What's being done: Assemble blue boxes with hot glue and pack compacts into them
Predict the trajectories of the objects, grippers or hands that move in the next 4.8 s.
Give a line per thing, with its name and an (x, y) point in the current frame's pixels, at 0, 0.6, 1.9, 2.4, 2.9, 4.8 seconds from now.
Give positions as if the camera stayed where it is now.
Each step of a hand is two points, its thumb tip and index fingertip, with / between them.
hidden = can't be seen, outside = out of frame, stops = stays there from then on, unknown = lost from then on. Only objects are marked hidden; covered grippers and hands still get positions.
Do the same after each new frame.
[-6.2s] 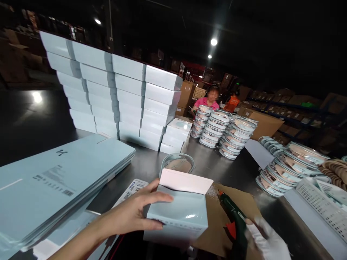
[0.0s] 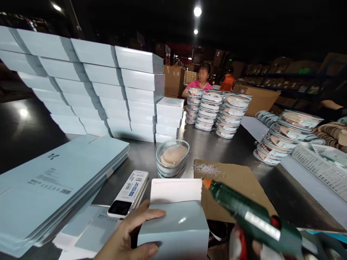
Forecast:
green hot glue gun: (252, 219) (237, 189) (237, 189) (237, 189) hidden hidden
light blue box: (175, 224) (177, 234) hidden (175, 189) (182, 200) (182, 189)
right hand: (242, 211)/(236, 207) (208, 243)/(211, 199) (189, 156)/(187, 144) unknown

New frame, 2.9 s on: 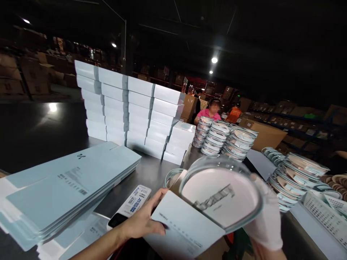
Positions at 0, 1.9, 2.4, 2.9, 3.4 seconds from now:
green hot glue gun: hidden hidden (229, 231) (240, 237) (246, 241)
light blue box: (184, 230) (187, 216) (184, 218) (183, 216) (182, 215)
left hand: (165, 239)/(174, 196) (180, 226)/(185, 199) (172, 223)/(175, 197) (163, 231)/(175, 204) (166, 221)/(170, 196)

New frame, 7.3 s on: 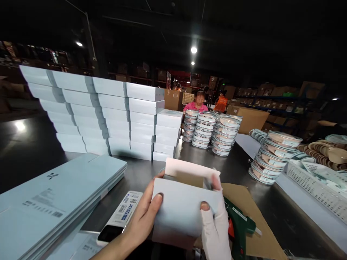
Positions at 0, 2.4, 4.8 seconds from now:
light blue box: (184, 206) outside (174, 214)
oval compact in clear case: (169, 180) (169, 180) (189, 181)
left hand: (159, 188)/(163, 172) outside/(147, 245) (163, 221)/(162, 186)

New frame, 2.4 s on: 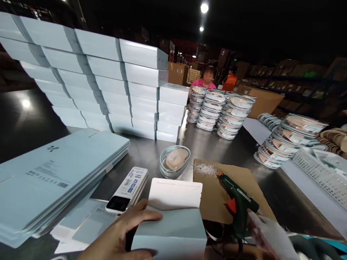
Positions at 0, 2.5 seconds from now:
light blue box: (171, 227) (180, 191)
oval compact in clear case: (175, 160) (202, 163)
left hand: (146, 255)/(154, 215) (169, 197)/(168, 164)

